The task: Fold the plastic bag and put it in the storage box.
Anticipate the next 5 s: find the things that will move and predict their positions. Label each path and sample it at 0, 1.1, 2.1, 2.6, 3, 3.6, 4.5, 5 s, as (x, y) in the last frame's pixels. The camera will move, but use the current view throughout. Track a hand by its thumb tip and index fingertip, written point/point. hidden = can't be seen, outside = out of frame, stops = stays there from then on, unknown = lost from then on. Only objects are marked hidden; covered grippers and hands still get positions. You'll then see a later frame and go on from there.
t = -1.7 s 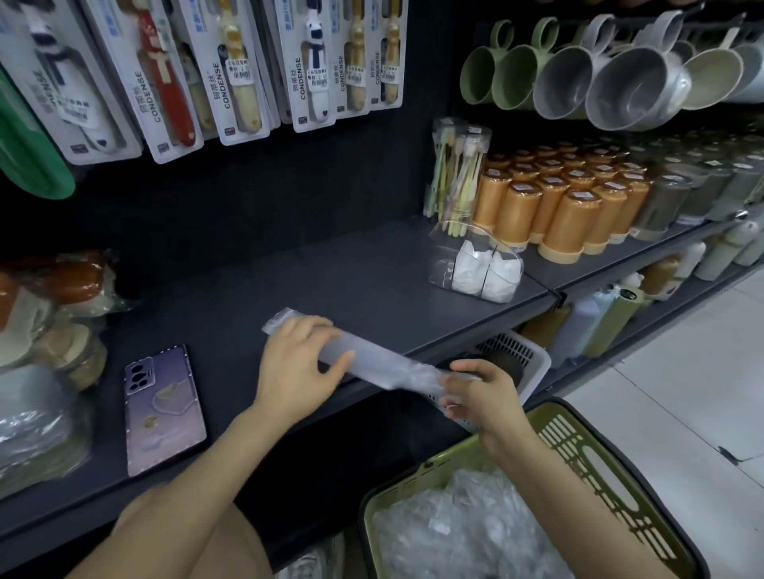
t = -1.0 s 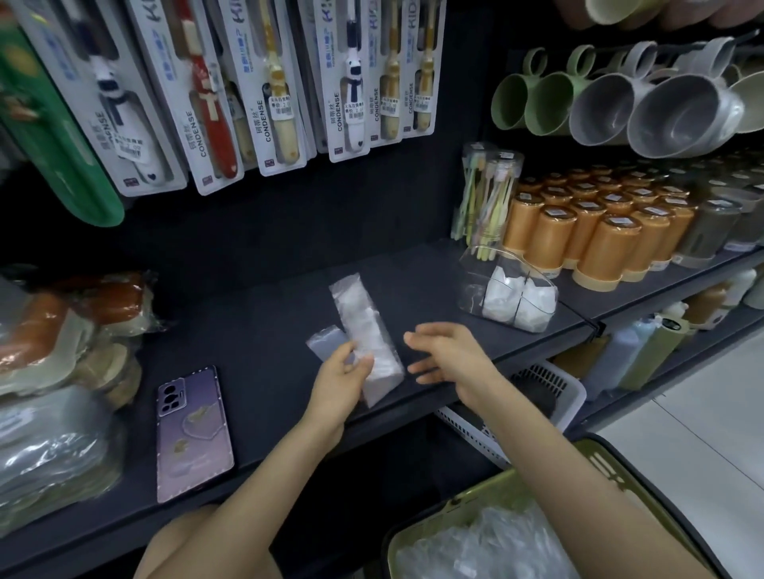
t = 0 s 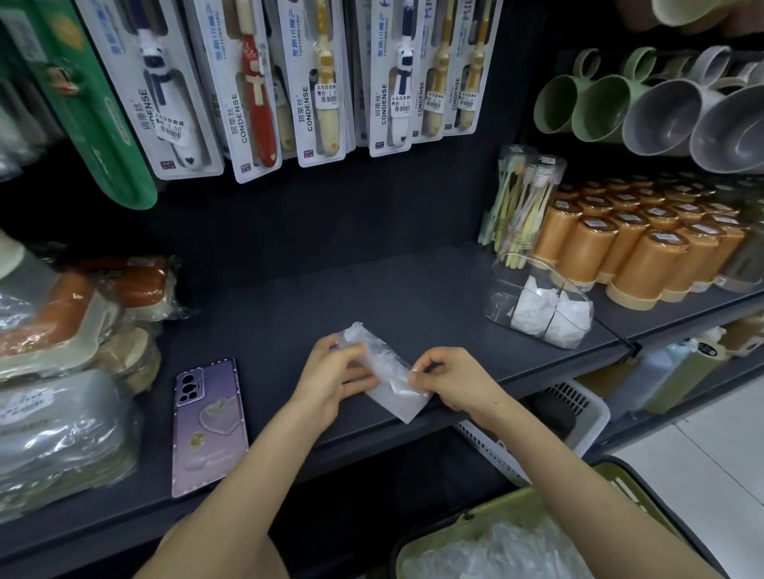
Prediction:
translucent plastic bag: (383, 371) (379, 373) (387, 376) (390, 378) (391, 376) (424, 421) (454, 400) (467, 426)
left hand: (367, 351)/(353, 341) (378, 369)/(374, 344) (390, 355)/(382, 326) (363, 363)/(366, 334) (363, 363)/(365, 332) (429, 399)/(417, 410) (452, 385)/(455, 387) (473, 406)/(470, 399)
right hand: (411, 376)/(414, 379) (411, 395)/(414, 371) (422, 402)/(414, 383) (435, 409)/(425, 383) (426, 374)/(443, 385) (467, 366)/(475, 366) (465, 399)/(458, 385) (488, 392)/(472, 391)

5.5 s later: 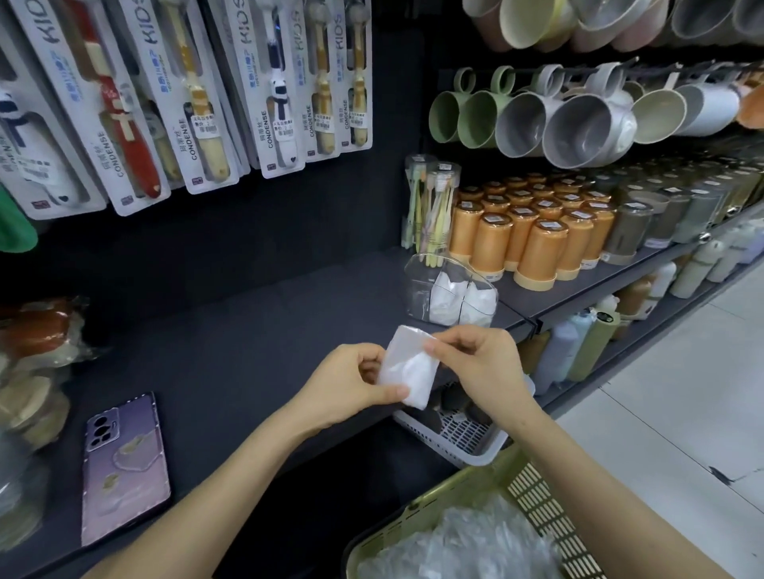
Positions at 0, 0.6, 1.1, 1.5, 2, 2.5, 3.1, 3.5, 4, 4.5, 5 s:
translucent plastic bag: (409, 365) (467, 315) (474, 295) (442, 314) (390, 347) (388, 348) (391, 355) (394, 355) (395, 352) (396, 353) (394, 343)
clear plastic storage box: (451, 295) (451, 295) (451, 296) (435, 316) (382, 342) (382, 347) (383, 351) (387, 353) (386, 350) (389, 350) (391, 341)
left hand: (407, 393)/(401, 377) (421, 301)/(402, 261) (431, 301)/(417, 252) (420, 343)/(402, 272) (380, 390)/(345, 300) (377, 392)/(344, 304) (380, 393)/(348, 305) (379, 394)/(346, 304) (379, 393)/(347, 305) (380, 391)/(346, 304) (385, 375)/(349, 294)
right hand: (425, 341)/(424, 347) (480, 309)/(485, 320) (486, 290)/(490, 299) (455, 306)/(460, 316) (407, 339)/(411, 346) (389, 341)/(401, 344) (383, 380)/(402, 351) (393, 370)/(392, 335) (387, 385)/(393, 341) (379, 376)/(394, 341) (436, 335)/(443, 326)

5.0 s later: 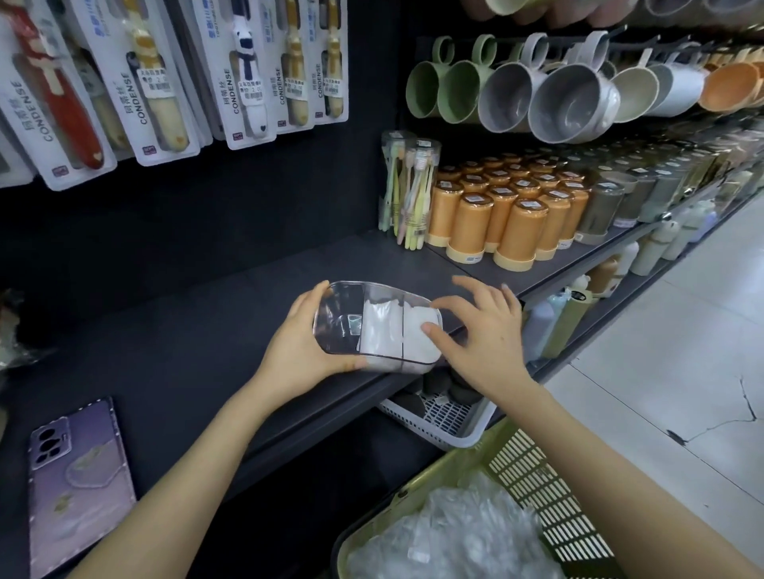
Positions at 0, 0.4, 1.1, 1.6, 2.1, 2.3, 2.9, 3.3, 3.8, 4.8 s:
translucent plastic bag: (382, 330) (409, 297) (420, 289) stops
clear plastic storage box: (378, 327) (407, 291) (418, 284) stops
translucent plastic bag: hidden hidden outside outside (477, 540) (460, 540) (387, 499) (346, 471) (328, 468) (319, 482)
left hand: (374, 363)/(330, 279) (396, 310)/(356, 253) (358, 402)/(337, 358) (353, 404)/(336, 361) (349, 401)/(335, 375) (418, 468)/(402, 445) (354, 397)/(348, 445) (297, 370)/(305, 424) (225, 364)/(246, 389) (260, 331)/(265, 338)
right hand: (425, 319)/(431, 309) (517, 440)/(509, 416) (468, 529)/(477, 502) outside (462, 508)/(474, 520) (456, 437)/(474, 464) (451, 421)/(441, 351) (397, 430)/(403, 388) (439, 383)/(431, 383) (415, 417)/(401, 390)

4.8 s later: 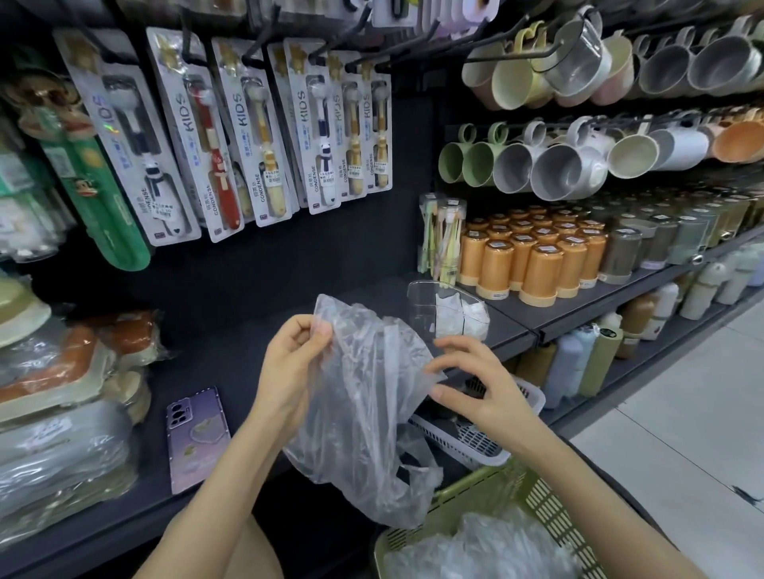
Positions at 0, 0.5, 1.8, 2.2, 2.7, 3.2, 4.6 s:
translucent plastic bag: (364, 406) (347, 418) (321, 375) (313, 350) (316, 355) (330, 358) (330, 368)
left hand: (330, 326)/(333, 331) (312, 325)/(305, 346) (244, 320)/(254, 332) (248, 299)/(260, 317) (273, 382)/(270, 388) (248, 373)/(246, 381) (268, 409)/(252, 395)
right hand: (429, 387)/(420, 371) (456, 383)/(460, 393) (427, 304)/(434, 299) (366, 387)/(372, 388) (371, 380)/(373, 388) (410, 365)/(406, 349) (265, 374)/(263, 358)

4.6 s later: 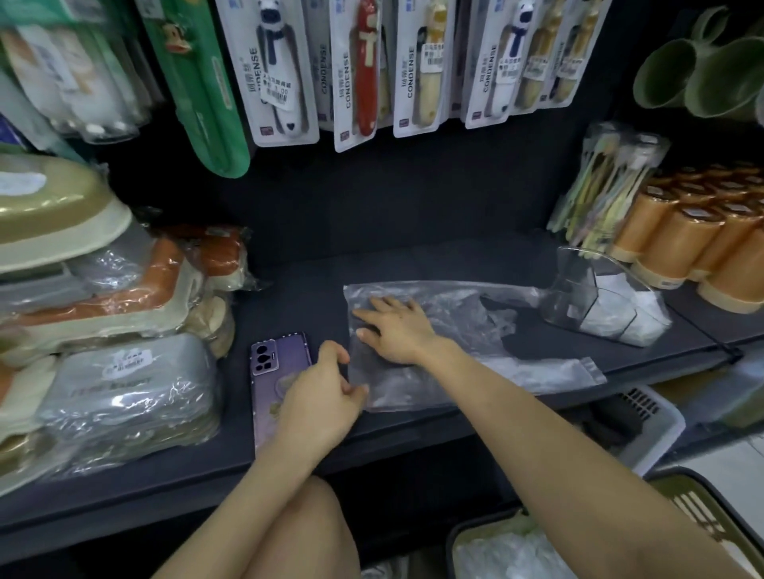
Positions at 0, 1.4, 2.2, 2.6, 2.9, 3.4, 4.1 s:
translucent plastic bag: (439, 341) (441, 346) (427, 374) (415, 373) (425, 374) (420, 369) (424, 362)
left hand: (363, 377)/(347, 357) (404, 365)/(391, 327) (300, 290)/(360, 331) (349, 339)/(334, 325) (421, 366)/(411, 330) (403, 365)/(385, 326) (413, 367)/(395, 326)
right hand: (358, 328)/(354, 307) (485, 390)/(482, 351) (467, 348)/(484, 364) (448, 344)/(458, 355) (454, 347)/(461, 358) (441, 338)/(448, 345) (465, 305)/(466, 287)

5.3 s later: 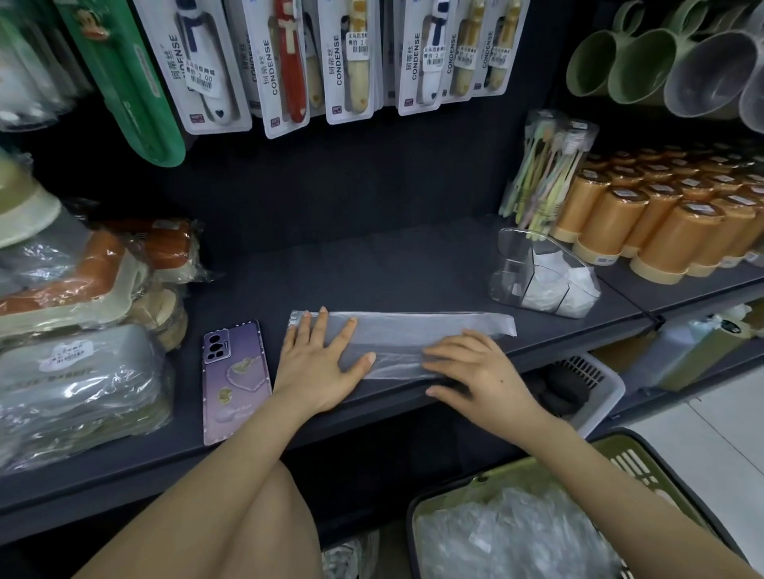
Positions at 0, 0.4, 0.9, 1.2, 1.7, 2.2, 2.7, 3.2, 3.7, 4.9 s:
translucent plastic bag: (394, 341) (396, 340) (417, 351) (409, 347) (403, 344) (419, 345) (419, 346) (431, 351) (446, 374) (398, 330)
left hand: (372, 353)/(352, 310) (372, 346)/(339, 302) (354, 360)/(354, 361) (345, 334)/(341, 355) (315, 324)/(309, 317) (388, 341)/(365, 309) (399, 345)/(370, 308) (403, 346)/(373, 304) (415, 334)/(393, 308) (405, 331)/(411, 331)
right hand: (424, 383)/(425, 364) (428, 364)/(431, 371) (465, 355)/(467, 367) (449, 319)/(452, 335) (444, 329)/(457, 345) (438, 329)/(445, 336) (450, 349)/(428, 320) (516, 335)/(533, 321) (499, 407)/(502, 380) (426, 343)/(425, 339)

